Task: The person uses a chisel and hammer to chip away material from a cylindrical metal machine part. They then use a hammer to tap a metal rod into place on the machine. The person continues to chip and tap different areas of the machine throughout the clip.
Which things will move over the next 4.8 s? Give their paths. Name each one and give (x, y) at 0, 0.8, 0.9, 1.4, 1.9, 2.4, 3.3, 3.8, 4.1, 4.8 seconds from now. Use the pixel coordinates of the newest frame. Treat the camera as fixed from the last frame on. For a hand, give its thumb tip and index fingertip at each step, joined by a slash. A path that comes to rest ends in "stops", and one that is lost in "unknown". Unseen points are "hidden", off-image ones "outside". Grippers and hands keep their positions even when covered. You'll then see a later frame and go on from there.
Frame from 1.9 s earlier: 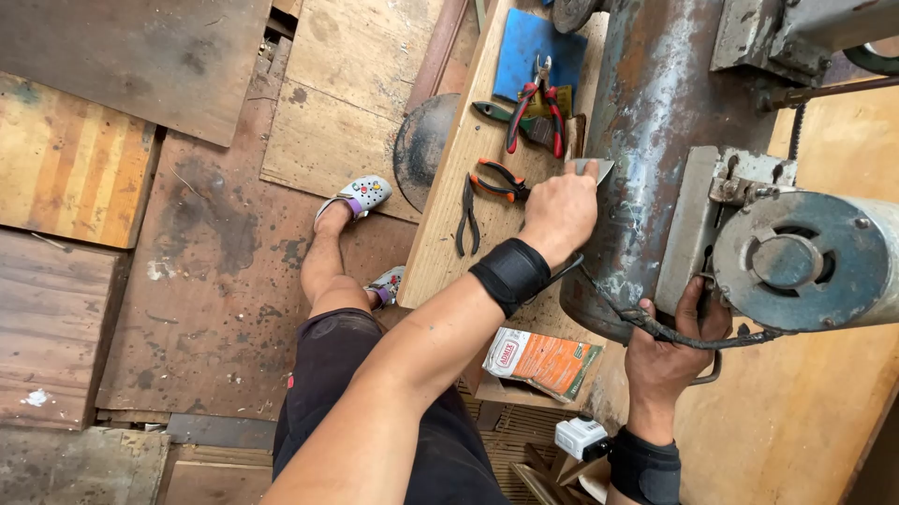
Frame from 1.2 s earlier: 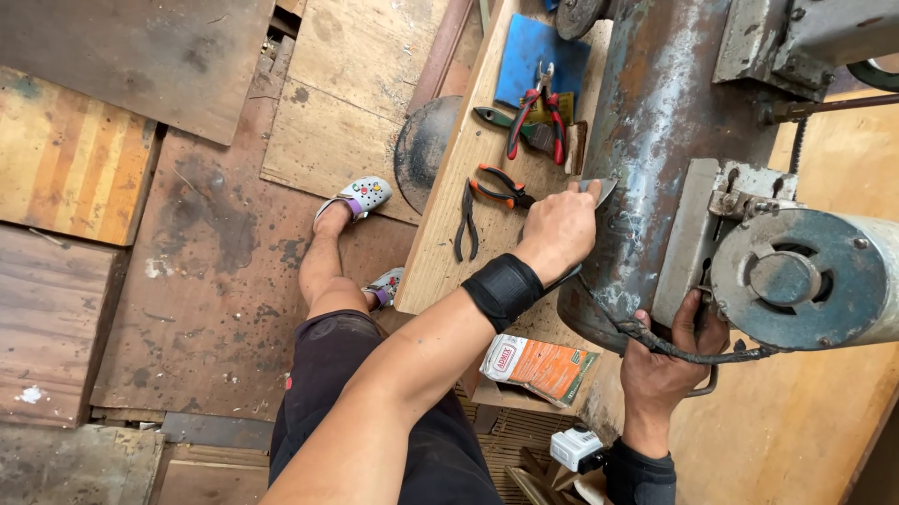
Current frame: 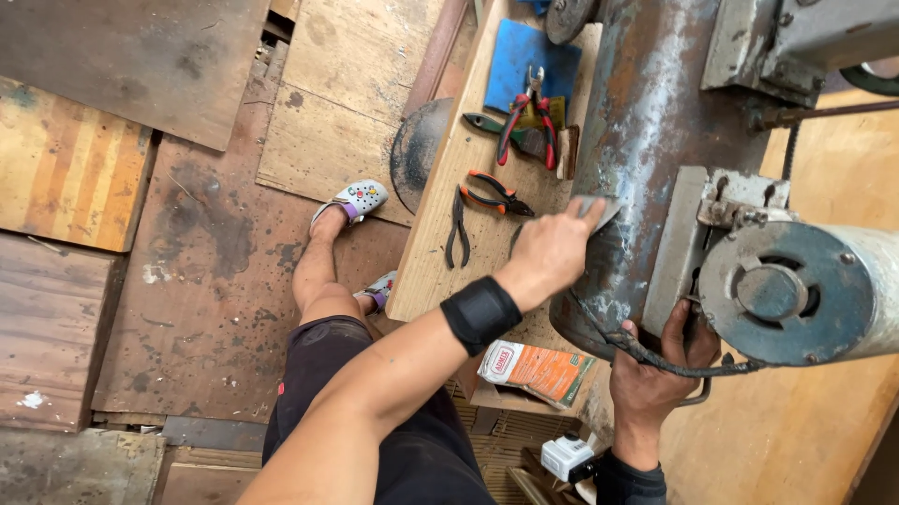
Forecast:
metal scraper with dark green handle: (584, 217) (595, 211) (591, 226) (592, 217) (587, 226) (581, 214) (499, 271) (502, 281) (504, 272) (551, 257)
left hand: (559, 245)/(598, 199) (585, 220)/(604, 190) (581, 230)/(598, 202) (585, 227)/(594, 206) (578, 231)/(585, 210) (564, 229)/(582, 193) (479, 307)/(496, 270) (486, 313)/(501, 278) (489, 305)/(492, 278) (544, 288)/(549, 247)
right hand: (626, 322)/(678, 300) (633, 333)/(686, 311) (631, 332)/(684, 311) (630, 329)/(687, 305) (639, 329)/(691, 303) (640, 326)/(694, 300) (654, 337)/(685, 314) (653, 341)/(682, 315) (652, 355)/(685, 330) (633, 334)/(670, 313)

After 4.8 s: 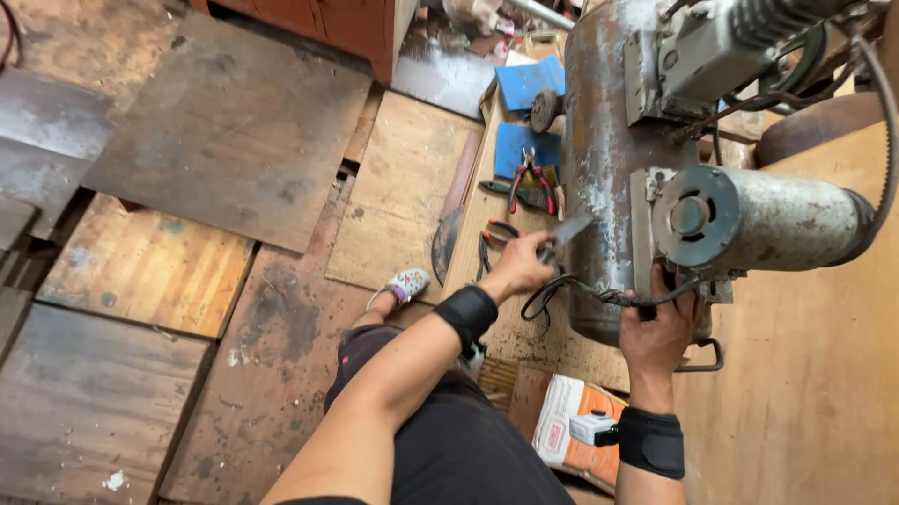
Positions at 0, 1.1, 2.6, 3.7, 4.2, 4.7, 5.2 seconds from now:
metal scraper with dark green handle: (556, 241) (573, 222) (579, 233) (577, 235) (574, 237) (576, 227) (585, 222)
left hand: (552, 266)/(555, 236) (576, 241)/(571, 232) (575, 255)/(572, 252) (577, 256)/(575, 249) (572, 253)/(569, 246) (571, 249)/(567, 246) (580, 244)/(578, 232)
right hand: (628, 294)/(655, 269) (639, 302)/(664, 282) (640, 311)/(668, 290) stops

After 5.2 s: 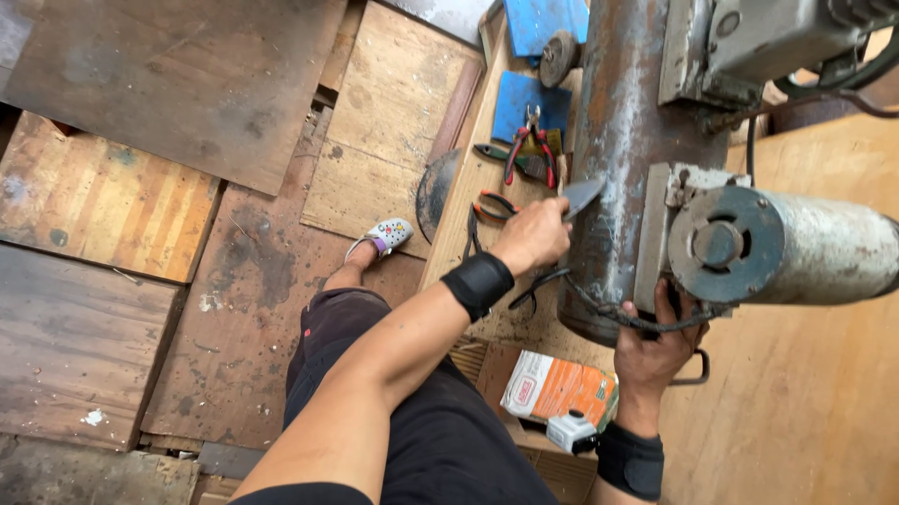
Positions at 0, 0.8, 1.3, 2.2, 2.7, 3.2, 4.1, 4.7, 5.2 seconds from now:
metal scraper with dark green handle: (573, 202) (570, 216) (570, 221) (566, 202) (560, 198) (559, 203) (566, 215) (561, 203) (564, 189)
left hand: (567, 228)/(566, 212) (557, 237)/(560, 220) (563, 246)/(560, 236) (559, 218)/(557, 203) (544, 217)/(547, 207) (549, 221)/(550, 213) (558, 238)/(556, 225) (552, 230)/(554, 221) (560, 207)/(558, 197)

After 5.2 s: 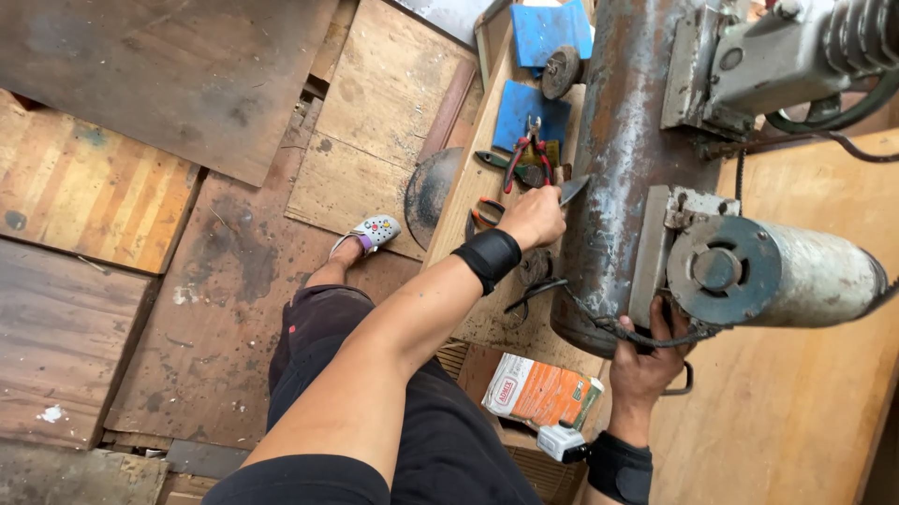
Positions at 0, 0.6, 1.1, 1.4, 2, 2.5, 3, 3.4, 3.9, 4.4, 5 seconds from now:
metal scraper with dark green handle: (565, 194) (571, 202) (577, 199) (566, 220) (560, 216) (556, 209) (560, 212) (558, 218) (563, 212) (560, 209) (571, 186)
left hand: (561, 211)/(558, 201) (558, 223)/(558, 209) (567, 217)/(564, 209) (560, 244)/(557, 232) (555, 240)/(551, 225) (556, 228)/(552, 213) (551, 238)/(548, 222) (552, 243)/(547, 230) (554, 237)/(552, 223) (553, 238)/(549, 223) (567, 213)/(565, 195)

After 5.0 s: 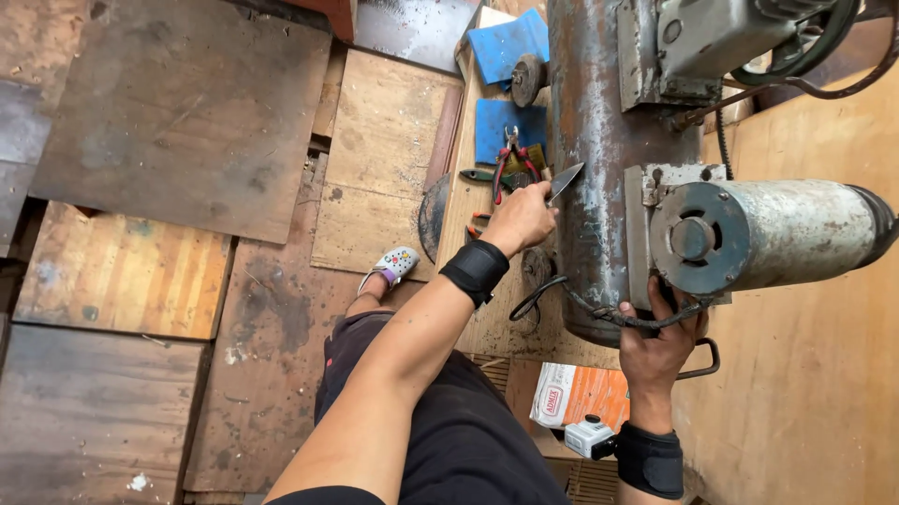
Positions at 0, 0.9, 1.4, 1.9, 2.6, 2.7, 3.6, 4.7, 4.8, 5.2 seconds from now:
metal scraper with dark green handle: (556, 187) (556, 283) (541, 318) (574, 334) (577, 298) (575, 307) (564, 313) (573, 294) (572, 297) (571, 309)
left hand: (555, 213)/(552, 196) (547, 307)/(548, 286) (535, 346)/(538, 317) (559, 361)/(571, 326) (553, 353)/(566, 291) (556, 362)/(568, 299) (560, 341)/(557, 310) (565, 336)/(561, 287) (571, 331)/(566, 278) (577, 315)/(577, 268)
right hand: (621, 306)/(648, 282) (604, 304)/(631, 278) (609, 315)/(640, 287) (594, 324)/(615, 307) (637, 356)/(640, 335) (634, 355)/(636, 336) (605, 341)/(609, 327) stops

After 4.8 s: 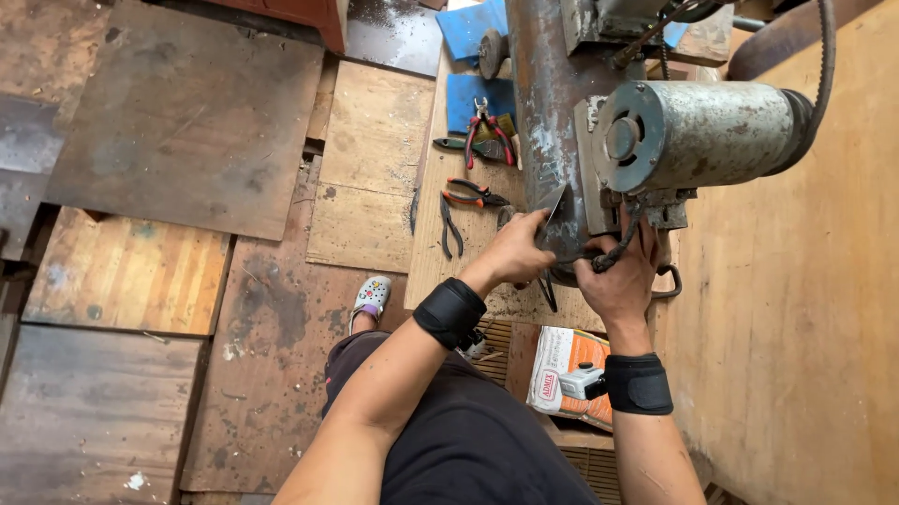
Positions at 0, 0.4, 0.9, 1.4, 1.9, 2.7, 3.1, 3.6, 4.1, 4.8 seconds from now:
metal scraper with dark green handle: (548, 224) (549, 242) (541, 243) (553, 255) (570, 269) (554, 270) (559, 270) (568, 278) (405, 262) (273, 388)
left hand: (547, 256)/(542, 209) (554, 244)/(553, 204) (530, 244)/(550, 211) (535, 257)/(562, 223) (557, 280)/(591, 238) (575, 262)/(578, 232) (571, 267)/(572, 253) (556, 287)/(547, 257) (421, 241)/(417, 215) (293, 352)/(286, 351)
right hand: (585, 260)/(588, 252) (586, 260)/(590, 253) (592, 251)/(593, 249) (586, 243)/(592, 240) (588, 241)/(592, 218) (580, 248)/(589, 250) (589, 250)/(595, 251) (603, 278)/(611, 285) (475, 228)/(479, 203) (314, 330)/(298, 302)

